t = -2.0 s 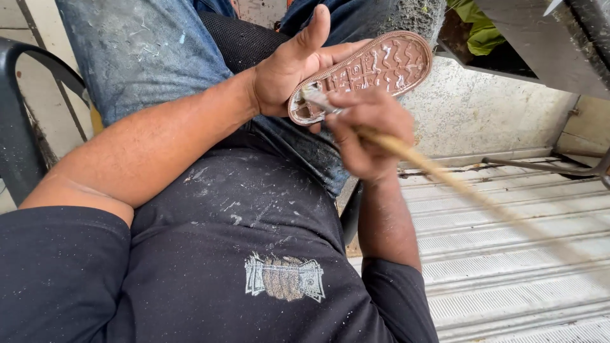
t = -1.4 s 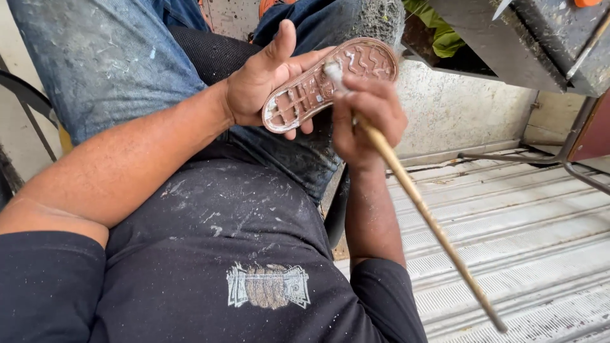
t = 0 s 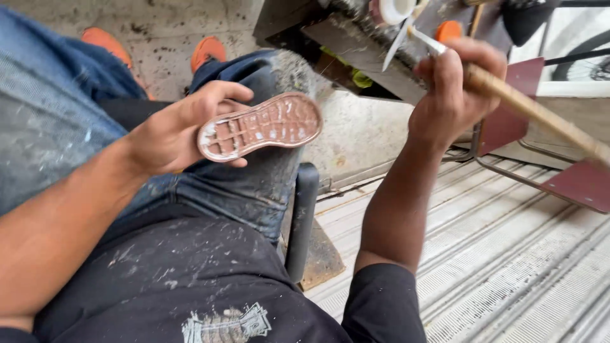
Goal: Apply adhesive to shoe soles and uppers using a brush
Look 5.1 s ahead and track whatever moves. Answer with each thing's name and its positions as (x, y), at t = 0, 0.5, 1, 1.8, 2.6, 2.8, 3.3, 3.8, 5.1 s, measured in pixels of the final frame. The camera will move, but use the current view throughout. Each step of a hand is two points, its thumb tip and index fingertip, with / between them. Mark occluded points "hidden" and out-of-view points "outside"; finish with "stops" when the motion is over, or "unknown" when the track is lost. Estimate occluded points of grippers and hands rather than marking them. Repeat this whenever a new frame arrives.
brown rubber shoe sole: (260, 128) (247, 113) (253, 111) (260, 119) (257, 186) (264, 163) (291, 137) (273, 178) (248, 170)
long wooden-handled brush: (519, 103) (538, 21) (518, 71) (388, 205) (460, 228) (452, 236) (440, 238) (430, 266) (442, 167)
left hand: (208, 105)/(251, 100) (217, 143)/(213, 79) (230, 136)/(218, 71) (252, 153)/(242, 89) (230, 130)/(268, 79) (232, 124)/(258, 68) (274, 158)/(274, 75) (260, 130)/(298, 102) (253, 114)/(293, 94)
right hand: (439, 51)/(445, 56) outside (452, 14)/(447, 30) (281, 128)/(298, 132) (297, 166)/(309, 166) (293, 153)/(305, 158) (317, 130)/(338, 143) (313, 161)/(337, 167) (317, 122)/(335, 131)

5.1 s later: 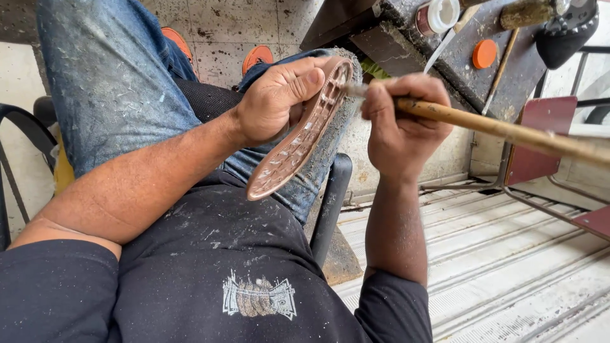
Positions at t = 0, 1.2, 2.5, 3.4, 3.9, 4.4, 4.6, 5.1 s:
brown rubber shoe sole: (303, 131) (302, 90) (306, 106) stops
long wooden-handled brush: (486, 126) (582, 39) (445, 145) (461, 140) (453, 156) (463, 146) (457, 144) (410, 173)
left hand: (320, 75)/(351, 71) (263, 52)/(321, 73) (269, 84)/(323, 91) (279, 96)/(325, 96) (277, 91)/(325, 95) (277, 94)/(322, 95) (275, 85)/(323, 93) (272, 71)/(324, 91)
right hand: (375, 86)/(390, 93) (465, 15)/(475, 7) (344, 105)/(359, 102) (367, 89)/(378, 92) (356, 99)/(366, 103) (365, 89)/(372, 94) (364, 88)/(373, 91) (325, 113)/(329, 118)

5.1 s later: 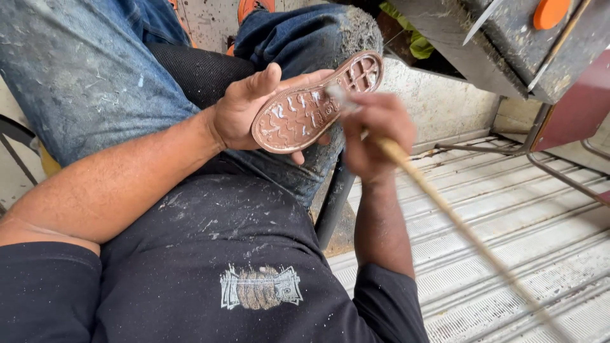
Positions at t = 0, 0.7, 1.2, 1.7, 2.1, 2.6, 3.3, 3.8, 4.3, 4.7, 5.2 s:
brown rubber shoe sole: (317, 107) (323, 108) (322, 112) (323, 100) (323, 89) (327, 93) (326, 114) (321, 120) stops
long wooden-handled brush: (438, 202) (511, 145) (516, 138) (514, 192) outside outside (452, 191) (478, 171) (433, 215) (461, 183) (480, 176)
left hand: (272, 67)/(341, 75) (288, 106)/(339, 79) (291, 119)/(338, 83) (271, 59)/(343, 80) (260, 44)/(335, 60) (266, 42)/(339, 66) (283, 87)/(351, 91) (272, 92)/(337, 93) (270, 88)/(338, 93) (264, 86)/(333, 88) (271, 94)/(334, 86)
right hand: (341, 116)/(344, 120) (393, 69)/(404, 77) (399, 80)/(409, 91) (375, 113)/(380, 120) outside outside (350, 127)/(371, 129) (374, 93)/(385, 101) (338, 126)/(345, 132) (377, 94)/(387, 101) (393, 84)/(404, 91)

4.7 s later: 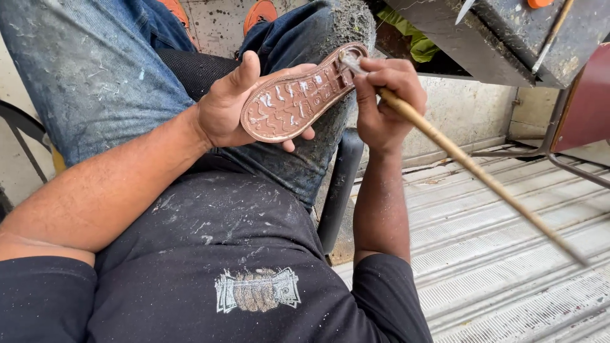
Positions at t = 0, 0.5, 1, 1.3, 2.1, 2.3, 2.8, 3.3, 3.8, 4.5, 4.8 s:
brown rubber shoe sole: (304, 96) (305, 95) (309, 93) (306, 96) (309, 104) (308, 104) (308, 96) (308, 93) (306, 94) (293, 77) (295, 69)
long wooden-handled brush: (457, 154) (478, 146) (424, 183) (441, 165) (503, 75) (505, 97) (417, 187) (424, 196) (423, 178) outside outside
left hand: (246, 57)/(321, 72) (252, 62)/(322, 70) (253, 53)/(327, 68) (247, 58)/(324, 69) (274, 110)/(320, 76) (267, 100)/(321, 77) (255, 60)/(326, 71) (249, 60)/(324, 72) (240, 59)/(323, 71) (238, 109)/(277, 36) (272, 123)/(262, 19)
right hand: (364, 71)/(373, 77) (378, 61)/(389, 65) (308, 107)/(320, 110) (326, 99)/(334, 105) (387, 58)/(403, 67) (386, 58)/(405, 68) (311, 112)/(326, 118) (328, 110)/(335, 117) (311, 108)/(321, 112) outside outside

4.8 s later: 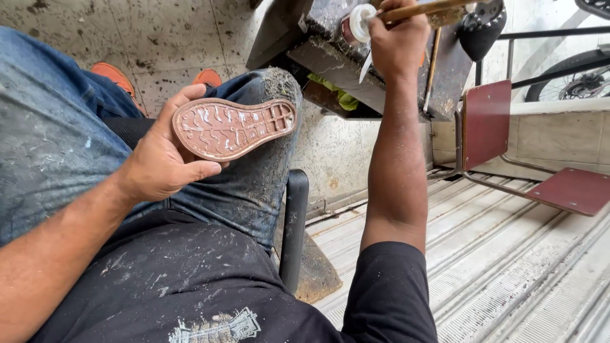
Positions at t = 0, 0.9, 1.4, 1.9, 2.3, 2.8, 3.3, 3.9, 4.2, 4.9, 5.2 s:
brown rubber shoe sole: (235, 126) (246, 119) (228, 134) (234, 145) (238, 168) (231, 151) (222, 175) (238, 143) (226, 174) (208, 173) (211, 164)
long wooden-handled brush: (448, 5) (453, 68) (362, 178) (369, 201) (368, 214) (380, 222) (372, 226) (393, 219) (351, 228) (335, 215) (336, 145)
left hand: (219, 172)/(203, 89) (228, 159)/(219, 84) (233, 174)/(226, 93) (218, 191)/(229, 106) (194, 191)/(244, 112) (190, 150)/(239, 108) (206, 104)/(250, 134) (199, 125)/(245, 76) (200, 105)/(257, 122) (197, 108)/(242, 140) (193, 113)/(248, 109)
right hand: (370, 16)/(378, 14) (433, 19)/(420, 28) (247, 132)/(263, 128) (259, 147)/(280, 143) (245, 180)/(258, 175) (268, 142)/(294, 146) (238, 178)/(246, 179) (285, 133)/(302, 140) (247, 169)/(261, 168) (240, 146)/(253, 149) (244, 154)/(256, 161)

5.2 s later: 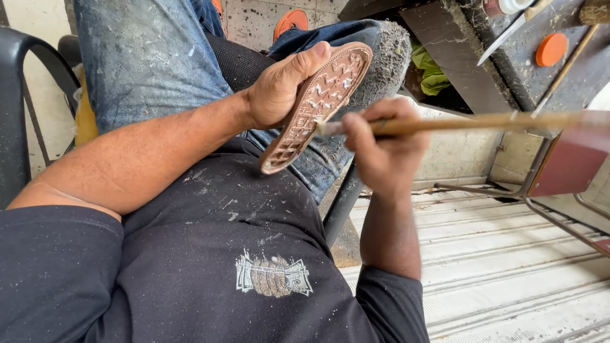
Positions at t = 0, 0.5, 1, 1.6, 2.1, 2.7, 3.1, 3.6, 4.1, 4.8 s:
brown rubber shoe sole: (315, 108) (306, 120) (308, 122) (303, 127) (310, 132) (362, 68) (367, 67) (350, 76) stops
long wooden-handled brush: (467, 124) (419, 199) (449, 195) (440, 223) (577, 141) outside outside (481, 135) (512, 165) (476, 157)
left hand: (325, 46)/(369, 59) (319, 44)/(350, 90) (321, 52)/(347, 92) (322, 64)/(344, 103) (305, 85)/(335, 127) (353, 47)/(380, 50) (350, 44)/(382, 59) (343, 40)/(376, 68) (343, 50)/(371, 65) (334, 29)/(374, 67)
right hand: (355, 106)/(367, 116) (362, 98)/(371, 107) (333, 133)/(343, 137) (331, 134)/(332, 145) (468, 76)/(474, 89) outside (587, 3)/(575, 21) (376, 83)/(393, 81) (417, 84)/(420, 96) (399, 71)/(409, 75)

